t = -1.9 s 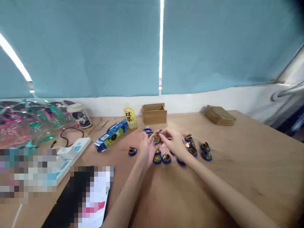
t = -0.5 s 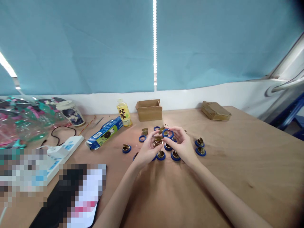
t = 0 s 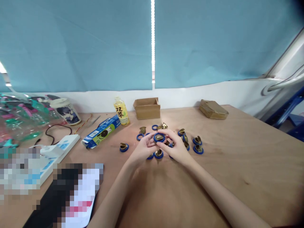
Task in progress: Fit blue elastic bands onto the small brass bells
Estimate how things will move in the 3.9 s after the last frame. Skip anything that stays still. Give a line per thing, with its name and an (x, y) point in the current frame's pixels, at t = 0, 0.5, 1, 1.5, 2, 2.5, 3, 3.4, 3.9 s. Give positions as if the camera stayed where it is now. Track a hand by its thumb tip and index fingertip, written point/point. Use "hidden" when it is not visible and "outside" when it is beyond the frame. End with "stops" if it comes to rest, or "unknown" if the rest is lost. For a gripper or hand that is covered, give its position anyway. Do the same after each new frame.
left hand: (164, 148)/(163, 133) (159, 139)/(162, 132) (159, 136)/(160, 133) (158, 137)/(159, 138) (159, 136)/(160, 136) (160, 140)/(162, 132) (160, 137)/(164, 136) (163, 141)/(163, 133) (159, 137)/(163, 133)
right hand: (160, 143)/(158, 132) (160, 144)/(156, 133) (165, 134)/(164, 136) (163, 137)/(165, 142) (164, 135)/(165, 140) (166, 139)/(162, 134) (164, 141)/(162, 135) (165, 137)/(163, 133) (164, 137)/(164, 139)

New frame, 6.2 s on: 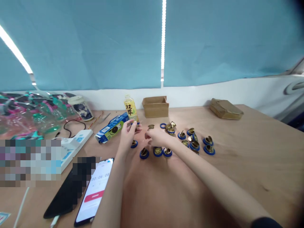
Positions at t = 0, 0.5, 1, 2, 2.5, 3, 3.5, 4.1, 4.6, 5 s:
small brass bell: (133, 125) (137, 128) (138, 128) (135, 129) (132, 123) (158, 132) (160, 133) (163, 132) (171, 136) (173, 139)
blue elastic band: (134, 123) (137, 124) (138, 124) (137, 124) (133, 120) (159, 129) (160, 129) (163, 129) (170, 136) (174, 139)
left hand: (136, 122)/(134, 120) (137, 121)/(136, 120) (138, 122)/(137, 120) (136, 121)/(136, 120) (132, 119)/(134, 117) (159, 127)/(160, 127) (159, 126)/(162, 128) (165, 130)/(164, 127) (173, 143)/(172, 131) (173, 144)/(175, 134)

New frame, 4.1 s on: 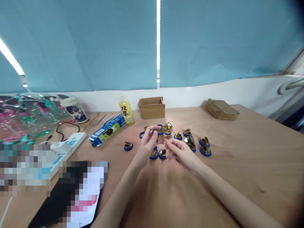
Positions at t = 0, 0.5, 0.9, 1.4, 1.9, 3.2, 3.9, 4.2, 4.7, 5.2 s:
small brass bell: (157, 134) (167, 138) (168, 141) (167, 141) (168, 141) (169, 145) (169, 140) (168, 140) (169, 142) (157, 140)
blue elastic band: (158, 132) (165, 138) (169, 141) (168, 142) (168, 141) (167, 145) (168, 140) (167, 141) (169, 142) (158, 141)
left hand: (159, 132)/(159, 129) (168, 145)/(167, 134) (169, 147)/(170, 136) (167, 146)/(169, 135) (168, 145)/(171, 136) (172, 151)/(174, 141) (173, 147)/(172, 135) (167, 147)/(169, 135) (173, 148)/(172, 137) (163, 141)/(159, 137)
right hand: (167, 143)/(167, 148) (177, 135)/(179, 140) (173, 138)/(174, 143) (171, 138)/(173, 145) (170, 140)/(173, 146) (170, 141)/(174, 146) (174, 137)/(174, 143) (171, 148)/(169, 148) (172, 137)/(174, 145) (176, 136)/(173, 144)

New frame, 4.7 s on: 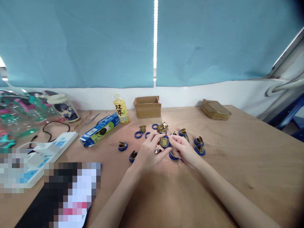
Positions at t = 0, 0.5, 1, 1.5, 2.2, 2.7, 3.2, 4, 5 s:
small brass bell: (164, 142) (153, 140) (134, 137) (132, 142) hidden hidden hidden (129, 144) (129, 144)
blue elastic band: (164, 142) (153, 141) (134, 139) hidden hidden hidden hidden hidden (129, 147)
blue elastic band: (138, 134) (138, 134) (138, 134) (138, 134) (138, 134) (139, 138) (142, 131) (148, 128) (167, 139)
small brass bell: hidden hidden hidden (165, 126) (165, 126) (165, 126) (165, 125) (164, 138) (166, 140)
left hand: (168, 148)/(167, 137) (159, 141)/(155, 137) (139, 137)/(135, 135) (135, 143)/(133, 142) (139, 139)/(141, 135) (140, 141)/(140, 142) (144, 135)/(142, 123) (151, 130)/(148, 125) (169, 146)/(168, 135)
right hand: (167, 137)/(169, 145) (171, 136)/(168, 144) (171, 140)/(168, 140) (185, 135)/(178, 130) (187, 135)/(181, 132) (177, 136)/(172, 134) (169, 125)/(167, 122) (167, 135)/(168, 139) (172, 136)/(169, 139)

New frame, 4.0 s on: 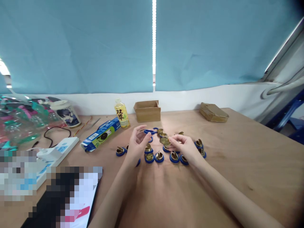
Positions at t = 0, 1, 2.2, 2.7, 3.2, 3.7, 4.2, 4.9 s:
blue elastic band: (149, 131) (167, 142) (169, 144) (169, 144) (166, 142) (166, 142) (167, 142) (165, 145)
small brass bell: (165, 141) (167, 143) (168, 144) (169, 144) (166, 142) (166, 141) (166, 142) (164, 149)
left hand: (152, 133)/(149, 129) (170, 148)/(169, 138) (164, 145)/(165, 149) (164, 143)/(166, 150) (167, 149)/(168, 138) (168, 148)/(167, 137) (163, 141)/(166, 143) (163, 144)/(165, 146)
right hand: (168, 138)/(169, 141) (173, 139)/(170, 142) (171, 140)/(169, 144) (171, 138)/(170, 146) (169, 143)/(168, 145) (170, 143)/(168, 142) (171, 145)/(168, 147) (170, 148)/(166, 148)

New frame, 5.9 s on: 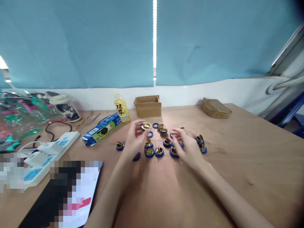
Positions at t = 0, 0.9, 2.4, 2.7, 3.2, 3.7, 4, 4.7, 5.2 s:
blue elastic band: (146, 127) (133, 123) (150, 126) (154, 129) (153, 129) (152, 130) (153, 130) (157, 133) (159, 134)
small brass bell: (146, 126) (133, 122) (151, 128) (154, 131) (153, 131) (152, 130) (153, 131) (157, 133) (160, 134)
left hand: (150, 130)/(145, 123) (137, 125)/(129, 118) (143, 125)/(148, 121) (149, 127)/(154, 125) (147, 127)/(152, 124) (147, 126)/(151, 122) (148, 126)/(152, 122) (152, 129)/(154, 124) (161, 141)/(157, 128)
right hand: (174, 139)/(170, 131) (138, 134)/(138, 133) (163, 125)/(168, 130) (167, 131)/(169, 135) (164, 134)/(167, 139) (163, 137)/(165, 141) (164, 137)/(166, 140) (163, 139)/(163, 143) (172, 131)/(172, 136)

